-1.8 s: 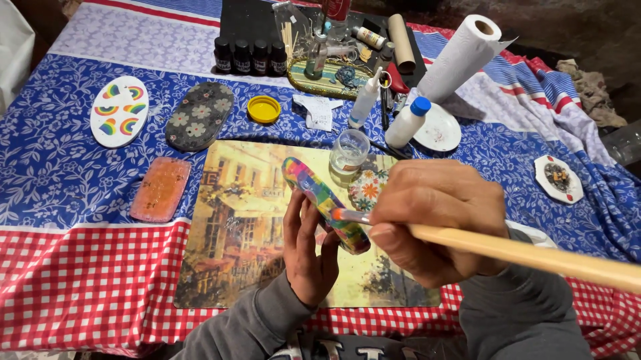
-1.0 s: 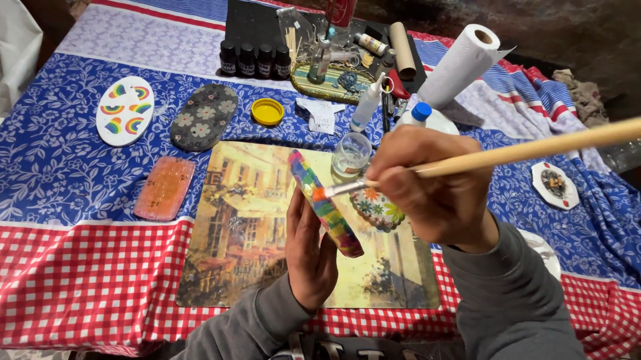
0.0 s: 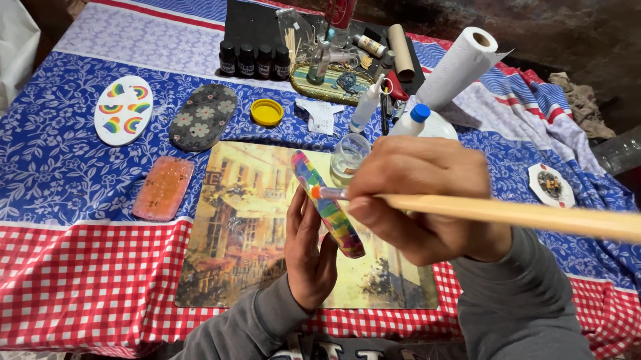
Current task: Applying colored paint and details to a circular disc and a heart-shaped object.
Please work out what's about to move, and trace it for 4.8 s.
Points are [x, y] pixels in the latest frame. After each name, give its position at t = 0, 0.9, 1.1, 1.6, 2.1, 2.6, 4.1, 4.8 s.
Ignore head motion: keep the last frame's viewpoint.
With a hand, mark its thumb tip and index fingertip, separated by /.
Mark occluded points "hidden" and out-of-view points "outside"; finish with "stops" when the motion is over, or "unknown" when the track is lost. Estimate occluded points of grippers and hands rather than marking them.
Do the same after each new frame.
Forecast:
rainbow-striped round disc: [327, 204] [324, 204] [324, 202] [315, 194] [313, 193] [308, 189] [323, 192] [314, 189]
wooden paintbrush with orange bristles: [461, 208] [468, 226] [479, 231] [457, 235] [448, 239] [448, 264] [386, 300] [457, 285]
left hand: [331, 233]/[321, 190] [329, 233]/[312, 189] [331, 231]/[312, 187] [321, 217]/[303, 180] [320, 218]/[299, 179] [318, 215]/[295, 176] [303, 200]/[319, 186] [283, 199]/[308, 186]
right hand: [348, 199]/[361, 197] [353, 206]/[363, 202] [359, 218]/[369, 214] [356, 201]/[364, 197] [337, 208]/[348, 200] [334, 226]/[344, 214] [342, 264]/[349, 254] [428, 252]/[434, 243]

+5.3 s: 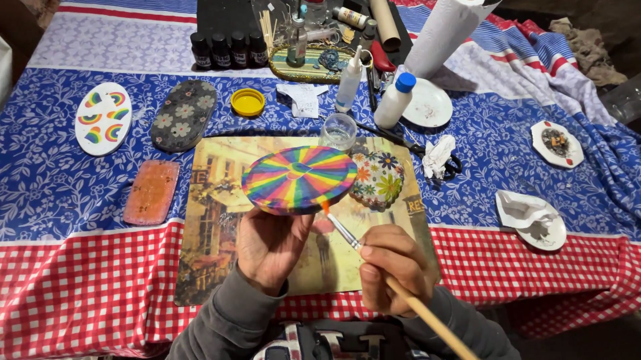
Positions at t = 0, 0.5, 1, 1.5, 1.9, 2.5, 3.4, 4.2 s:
rainbow-striped round disc: [298, 178] [301, 192] [292, 199] [292, 209] [292, 205] [298, 207] [281, 206] [284, 207]
wooden paintbrush with orange bristles: [398, 288] [476, 258] [440, 295] [464, 237] [463, 268] [500, 202] [352, 99] [397, 114]
left hand: [271, 191]/[293, 174] [259, 192]/[295, 179] [259, 189]/[297, 171] [268, 183]/[304, 162] [260, 193]/[293, 174] [250, 199]/[285, 188] [240, 207]/[269, 191] [243, 206]/[272, 193]
right hand: [369, 261]/[374, 247] [432, 239]/[426, 224] [405, 266]/[407, 251] [425, 216]/[418, 206] [415, 243]/[413, 226] [470, 183]/[466, 189] [331, 115]/[338, 121] [371, 114]/[369, 122]

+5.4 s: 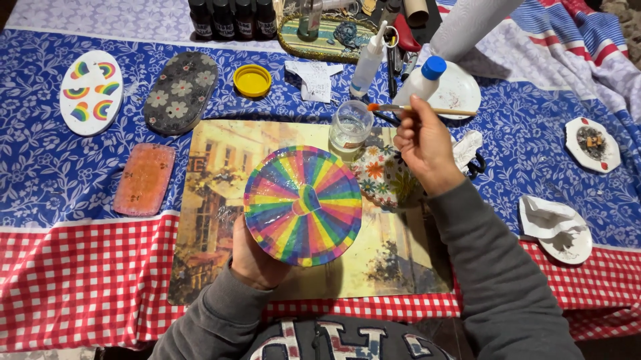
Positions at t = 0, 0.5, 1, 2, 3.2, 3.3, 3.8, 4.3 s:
rainbow-striped round disc: [302, 205] [306, 209] [314, 212] [321, 222] [326, 227] stops
wooden paintbrush with orange bristles: [420, 110] [464, 179] [435, 230] [446, 198] [465, 219] [460, 218] [473, 209] [459, 208]
left hand: [261, 199]/[295, 187] [259, 206]/[296, 191] [269, 201]/[307, 191] [280, 205]/[314, 196] [288, 212]/[320, 208] stops
right hand: [416, 98]/[411, 114] [398, 176]/[393, 178] [356, 217]/[364, 214] [385, 203]/[378, 202] [418, 199]/[412, 194] [407, 208]/[398, 204] [451, 202]/[438, 203] [406, 198]/[400, 197]

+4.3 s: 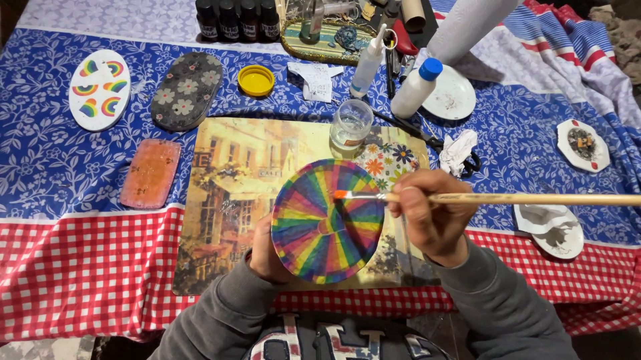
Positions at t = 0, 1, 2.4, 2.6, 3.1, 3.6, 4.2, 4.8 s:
rainbow-striped round disc: [327, 221] [327, 219] [321, 215] [317, 212] [307, 203] stops
wooden paintbrush with orange bristles: [461, 199] [461, 184] [491, 166] [540, 148] [440, 89] [382, 85] [429, 100] [422, 116]
left hand: [290, 208]/[320, 203] [291, 207]/[321, 202] [279, 198]/[315, 191] [272, 197]/[308, 194] [263, 193]/[300, 183] stops
right hand: [409, 190]/[403, 190] [419, 179]/[413, 180] [504, 164]/[485, 160] [556, 143]/[535, 144] [403, 87]/[404, 101] [356, 99]/[363, 102] [396, 98]/[391, 102] [406, 104]/[401, 118]

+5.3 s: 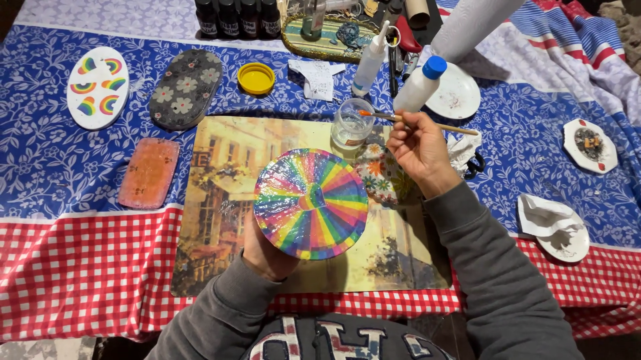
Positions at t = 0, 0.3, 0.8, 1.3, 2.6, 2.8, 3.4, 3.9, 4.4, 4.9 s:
rainbow-striped round disc: [311, 203] [320, 213] [322, 218] [320, 216] [326, 225] [326, 224] [330, 235] [318, 225] [313, 213] [308, 211]
wooden paintbrush with orange bristles: [417, 123] [436, 148] [452, 189] [431, 194] [435, 187] [456, 177] [428, 125] [472, 142] [480, 178] [473, 179]
left hand: [265, 195]/[300, 184] [276, 200]/[311, 191] [281, 204]/[316, 195] [278, 199]/[315, 191] [276, 208]/[319, 205] [279, 207]/[319, 203] [293, 211]/[326, 209] [272, 203]/[309, 197] [269, 201]/[304, 195] [266, 199]/[297, 187]
right hand: [407, 113]/[400, 114] [408, 152]/[400, 151] [389, 179]/[385, 178] [371, 187]/[368, 186] [382, 178]/[378, 172] [402, 163]/[398, 160] [385, 132]/[385, 142] [434, 149]/[432, 157] [435, 179]/[432, 188] [426, 167]/[422, 180]

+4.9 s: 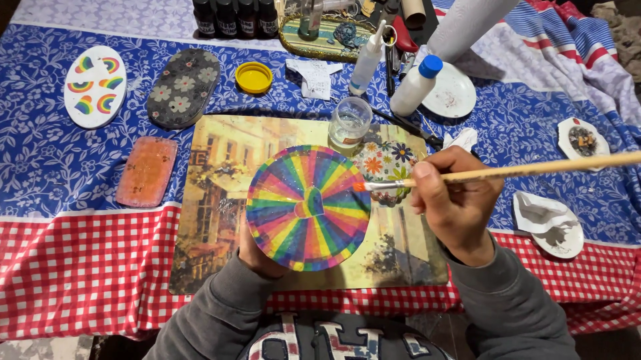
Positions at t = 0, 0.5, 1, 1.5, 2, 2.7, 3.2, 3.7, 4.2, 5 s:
rainbow-striped round disc: [307, 208] [305, 205] [306, 203] [299, 193] [249, 159] [226, 161] [240, 151] stops
wooden paintbrush with orange bristles: [471, 175] [477, 181] [453, 188] [480, 171] [494, 192] [506, 197] [509, 200] [444, 178] [417, 167] [398, 189]
heart-shaped piece with flower pattern: [387, 168] [387, 168] [387, 168] [387, 168] [387, 168] [387, 168] [387, 168] [387, 168] [383, 166] [372, 190]
left hand: [265, 197]/[296, 185] [263, 194]/[295, 182] [265, 193]/[295, 183] [256, 186]/[288, 172] [231, 151]/[252, 141] [211, 165]/[220, 142] [156, 179]/[219, 177] [283, 221]/[315, 217] [362, 132]/[379, 143] [347, 174]/[370, 168]
right hand: [425, 163]/[420, 176] [429, 165]/[428, 182] [392, 183]/[393, 190] [436, 156]/[433, 178] [462, 180]/[457, 196] [481, 185]/[475, 202] [486, 188]/[478, 203] [437, 158]/[433, 151] [408, 156]/[419, 146] [384, 179]/[397, 162]

